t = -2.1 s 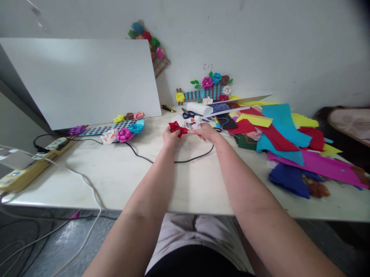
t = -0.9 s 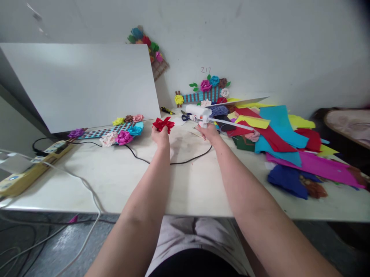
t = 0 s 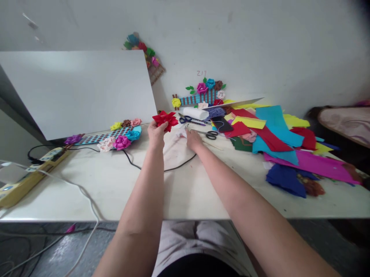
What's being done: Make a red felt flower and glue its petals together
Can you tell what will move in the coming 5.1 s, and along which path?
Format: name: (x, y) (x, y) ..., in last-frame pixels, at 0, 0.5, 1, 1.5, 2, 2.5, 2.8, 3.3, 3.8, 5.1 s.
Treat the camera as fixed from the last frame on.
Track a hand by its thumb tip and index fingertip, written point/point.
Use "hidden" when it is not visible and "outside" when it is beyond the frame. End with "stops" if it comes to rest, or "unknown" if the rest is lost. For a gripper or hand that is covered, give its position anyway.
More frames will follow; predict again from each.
red felt flower: (165, 120) (183, 133) (184, 135) (184, 137) (184, 136) (184, 137) (184, 137) (184, 138) (183, 139) (180, 133)
white hot glue gun: (182, 134) (190, 127) stops
left hand: (169, 122)/(165, 119) (185, 134)/(182, 129) (186, 137)/(183, 132) (188, 138)/(184, 132) (188, 138)/(184, 131) (187, 139)/(184, 131) (187, 139)/(184, 132) (185, 136)/(184, 132) (183, 135)/(182, 134) (181, 131)/(178, 128)
right hand: (189, 139)/(185, 131) (197, 128)/(194, 126) (191, 128)/(185, 128) (191, 130)/(185, 131) (190, 131)/(185, 133) (189, 132)/(185, 134) stops

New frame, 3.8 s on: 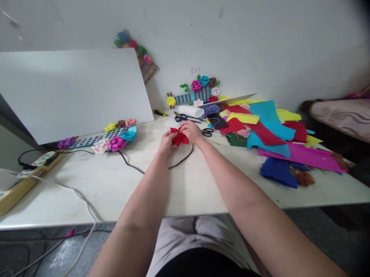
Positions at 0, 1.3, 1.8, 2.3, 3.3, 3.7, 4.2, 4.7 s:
left hand: (179, 134)/(178, 132) (176, 130)/(174, 127) (177, 130)/(175, 128) (178, 132)/(175, 129) (177, 130)/(175, 130) (172, 127)/(172, 127) (175, 131)/(176, 130) (180, 133)/(178, 135)

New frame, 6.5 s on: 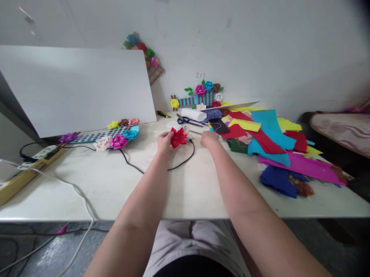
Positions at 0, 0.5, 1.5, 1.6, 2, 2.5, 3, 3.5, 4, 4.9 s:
thin wooden stick: (202, 141) (203, 134) (187, 131) (187, 131) (186, 130) (184, 125) (194, 113) (208, 119) (206, 125) (210, 113)
right hand: (202, 142)/(202, 137) (200, 132)/(199, 133) (181, 133)/(182, 134) (181, 132)/(182, 135) (183, 131)/(183, 134) (184, 130)/(184, 132) (193, 122)/(192, 123) (204, 126)/(202, 126) (199, 126)/(201, 126) (208, 122)/(205, 121)

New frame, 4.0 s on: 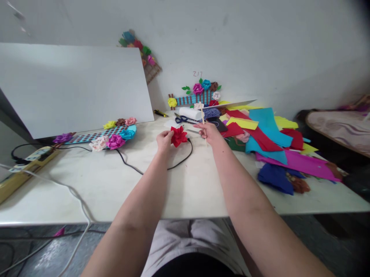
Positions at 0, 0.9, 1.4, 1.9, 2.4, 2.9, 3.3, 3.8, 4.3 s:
red felt flower: (179, 137) (178, 137) (180, 139) (183, 142) (184, 143) (184, 141) (184, 141) (183, 144) (182, 145)
thin wooden stick: (204, 124) (208, 112) (193, 127) (187, 133) (187, 134) stops
left hand: (176, 130)/(173, 134) (175, 131)/(173, 134) (178, 132)/(176, 136) (183, 135)/(180, 138) (183, 136)/(181, 138) (184, 136)/(182, 135) (183, 136)/(181, 137) (184, 138)/(180, 139) (182, 138)/(183, 138)
right hand: (197, 125)/(199, 125) (206, 120)/(203, 119) (185, 127)/(187, 135) (183, 133)/(180, 131) (183, 134)/(180, 133) (183, 132)/(178, 132) (184, 131)/(179, 131) (185, 132)/(181, 132) (185, 135)/(180, 135)

